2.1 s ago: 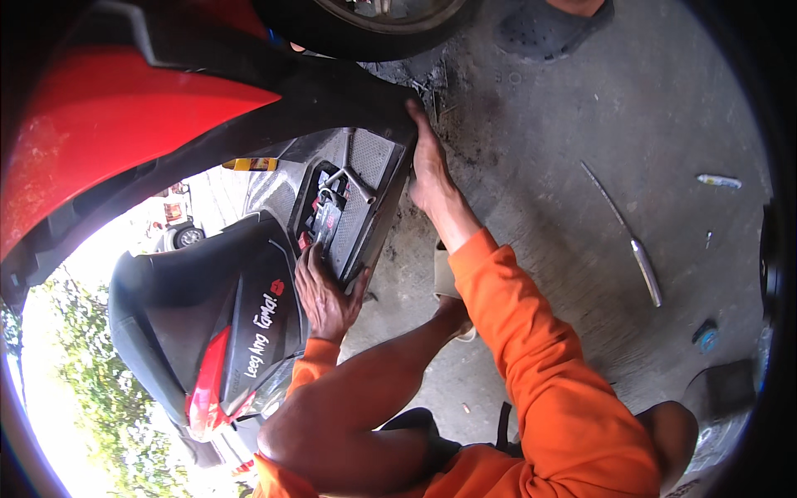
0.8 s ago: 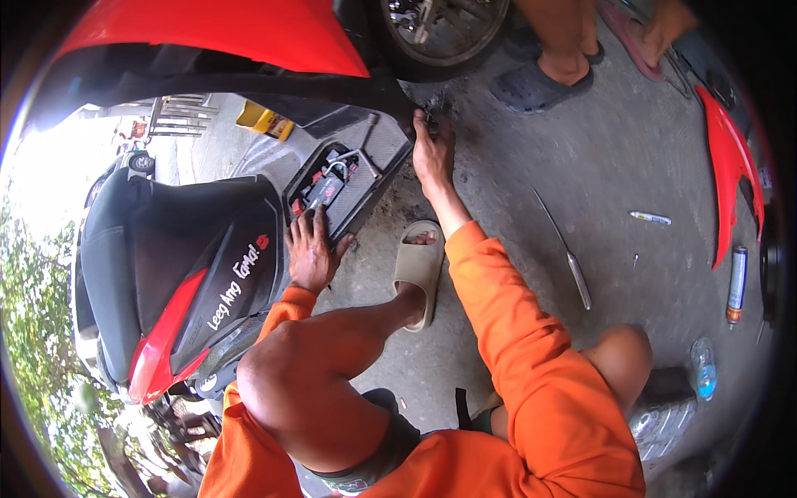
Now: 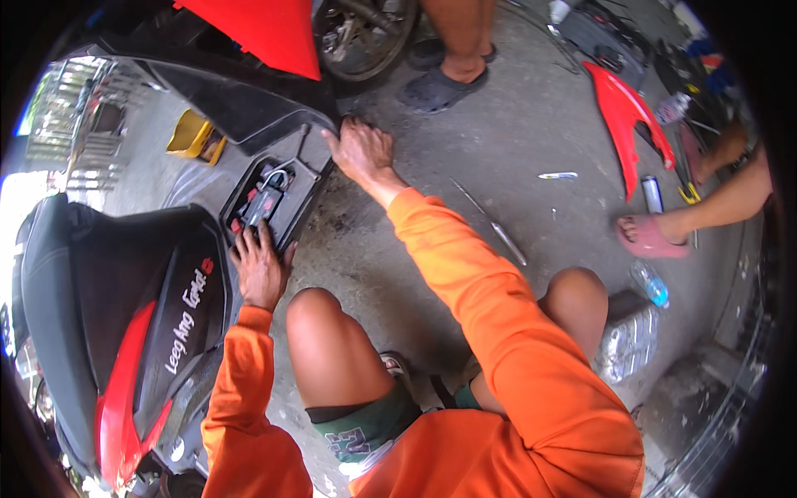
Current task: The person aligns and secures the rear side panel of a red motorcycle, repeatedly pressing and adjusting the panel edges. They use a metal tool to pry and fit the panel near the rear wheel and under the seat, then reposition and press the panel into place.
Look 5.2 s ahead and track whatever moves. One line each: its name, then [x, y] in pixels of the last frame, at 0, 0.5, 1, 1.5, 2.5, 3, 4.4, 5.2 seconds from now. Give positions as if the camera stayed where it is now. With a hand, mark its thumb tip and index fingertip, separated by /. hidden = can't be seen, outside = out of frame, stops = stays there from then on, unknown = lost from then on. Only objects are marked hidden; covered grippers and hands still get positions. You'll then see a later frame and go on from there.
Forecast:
yellow plastic parts tray: [196, 138] [196, 138] [201, 128] [169, 182] [417, 232] stops
long silver screwdriver: [492, 224] [492, 224] [492, 224] [492, 224] [492, 224] [492, 224] [492, 224] [460, 232]
left hand: [293, 245]/[257, 219] [281, 220]/[239, 201] [213, 138]/[203, 142] [193, 216]/[181, 221] [383, 245]/[380, 239] [417, 246]/[415, 245] [375, 249]/[376, 248] [378, 188]/[383, 181]
right hand: [326, 133]/[349, 131] [334, 131]/[366, 136] [339, 131]/[368, 138] [336, 132]/[365, 134] [328, 138]/[369, 144] [326, 138]/[355, 140] [561, 269]/[565, 248] [500, 265]/[503, 244]

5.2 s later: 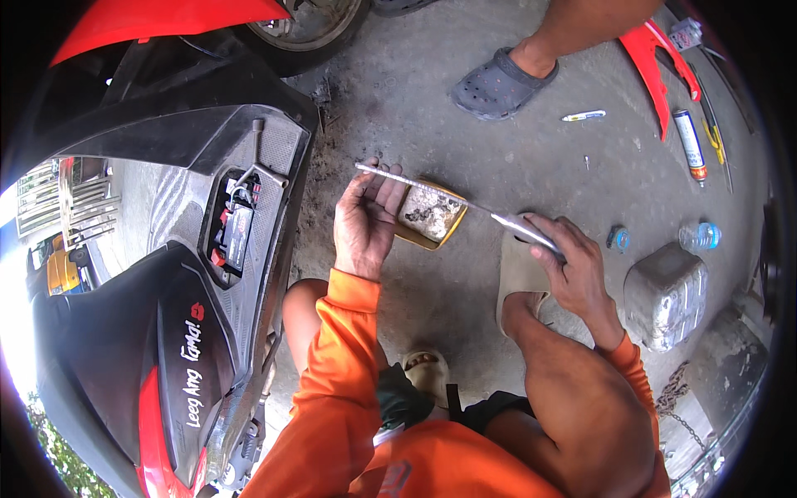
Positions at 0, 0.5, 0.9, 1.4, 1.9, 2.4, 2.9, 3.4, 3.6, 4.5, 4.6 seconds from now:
long silver screwdriver: [479, 209] [484, 204] [479, 205] [475, 204] [447, 158] [433, 147] [431, 140] [432, 144] [427, 140] [433, 137] [438, 133]
small metal screw: [360, 166] [365, 155] [360, 158] [359, 158] [321, 120] [302, 119] hidden hidden hidden hidden hidden
left hand: [365, 174]/[371, 162] [355, 161]/[361, 149] [349, 163]/[356, 149] [346, 160]/[352, 150] [315, 126]/[322, 123] [308, 129]/[312, 123] [297, 110]/[304, 87] [261, 116]/[275, 88] stops
right hand: [536, 248]/[536, 219] [537, 246]/[538, 214] [532, 248]/[535, 213] [529, 245]/[531, 211] [507, 204]/[503, 166] [494, 184]/[485, 147] [498, 173]/[487, 136] [495, 177]/[486, 138] [490, 179]/[485, 144] [492, 161]/[497, 151] [489, 170]/[505, 135]

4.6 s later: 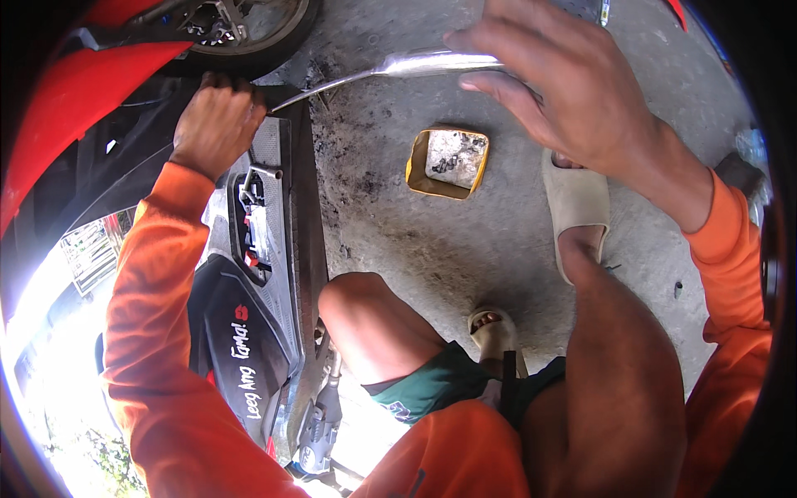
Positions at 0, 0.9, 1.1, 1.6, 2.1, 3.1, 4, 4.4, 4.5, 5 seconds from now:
long silver screwdriver: [386, 68] [384, 90] [378, 107] [370, 115] [372, 118] [374, 110] [363, 101] [370, 105] [364, 95] [364, 104]
right hand: [451, 86]/[451, 38] [457, 92]/[467, 82] [463, 131]/[451, 94] [449, 105]/[435, 85] [454, 117]/[445, 87] [442, 99]/[439, 142] [441, 107]/[435, 92] [451, 73]/[441, 54] [452, 95]/[434, 107] [440, 97]/[439, 106]

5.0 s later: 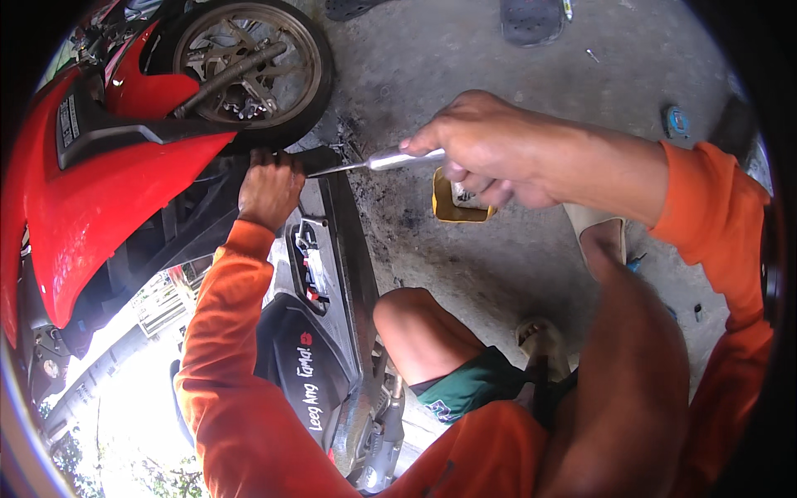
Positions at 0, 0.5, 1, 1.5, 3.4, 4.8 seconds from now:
long silver screwdriver: [374, 162] [375, 152] [380, 165] [385, 160] [585, 109] [585, 109]
left hand: [296, 176]/[288, 161] [296, 177]/[289, 160] [296, 177]/[289, 161] [300, 175]/[287, 169] [380, 313]/[347, 296] [384, 302]/[349, 292]
right hand: [418, 149]/[424, 154] [418, 140]/[431, 164] [428, 156]/[426, 165] [411, 163]/[426, 156] [252, 352]/[120, 256] [380, 230]/[362, 210]

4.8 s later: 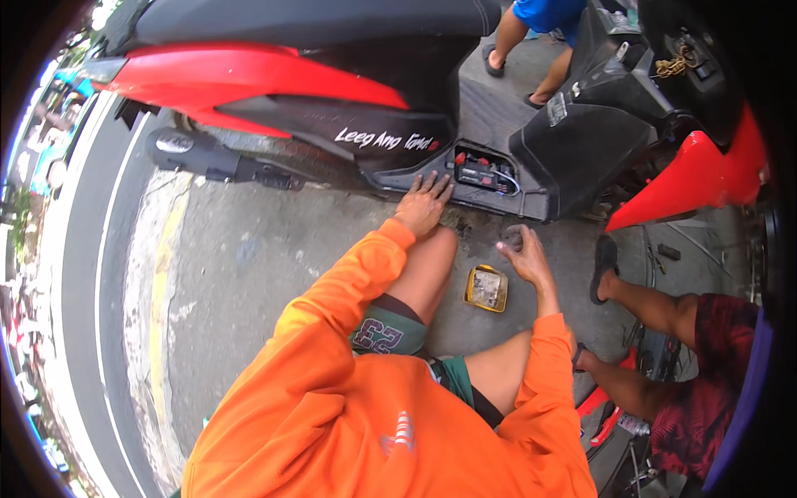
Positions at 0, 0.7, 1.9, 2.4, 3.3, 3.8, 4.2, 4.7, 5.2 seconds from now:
left hand: [433, 216]/[448, 188] [254, 148]/[214, 161] [285, 141]/[276, 140] [287, 139]/[275, 152] [302, 173]/[303, 162] [310, 171]/[306, 165] [270, 155]/[285, 151] [224, 109]/[237, 103] [222, 110]/[237, 109]
right hand: [499, 245]/[510, 233] [470, 214]/[485, 199] [316, 244]/[323, 231] [315, 244]/[315, 231] [351, 188]/[381, 169] [355, 186]/[384, 169] [339, 177]/[364, 161] [182, 88]/[159, 63] [185, 98]/[155, 67]

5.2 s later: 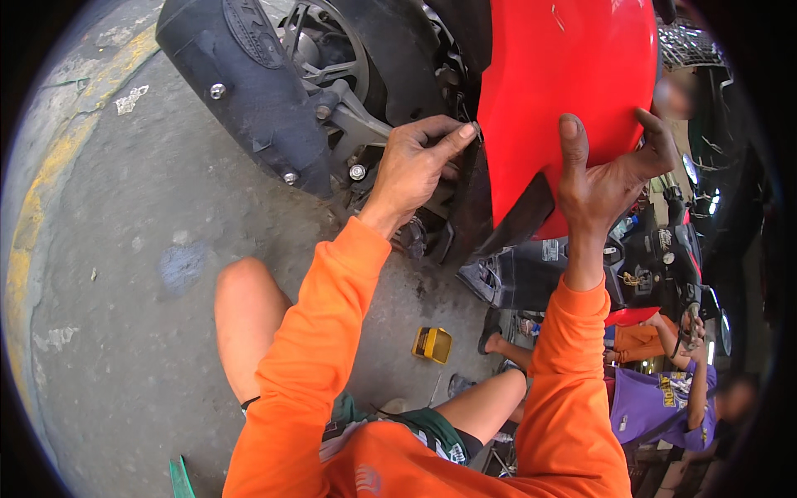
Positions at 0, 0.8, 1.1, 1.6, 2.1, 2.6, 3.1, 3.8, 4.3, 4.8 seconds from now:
left hand: [472, 126]/[474, 139] [389, 102]/[432, 101] [436, 97]/[450, 111] [431, 96]/[441, 81] [456, 86]/[445, 62] [480, 81]/[450, 46] [504, 137]/[452, 78] [509, 124]/[448, 64] [501, 130]/[449, 76] [532, 231]/[577, 231]
right hand: [550, 113]/[641, 106] [560, 109]/[653, 102] [570, 110]/[648, 102] [562, 132]/[645, 130] [382, 319]/[401, 305] [397, 296]/[410, 287] [442, 314]/[424, 304] [455, 295]/[443, 291] [443, 298]/[434, 294] [405, 277]/[395, 272]

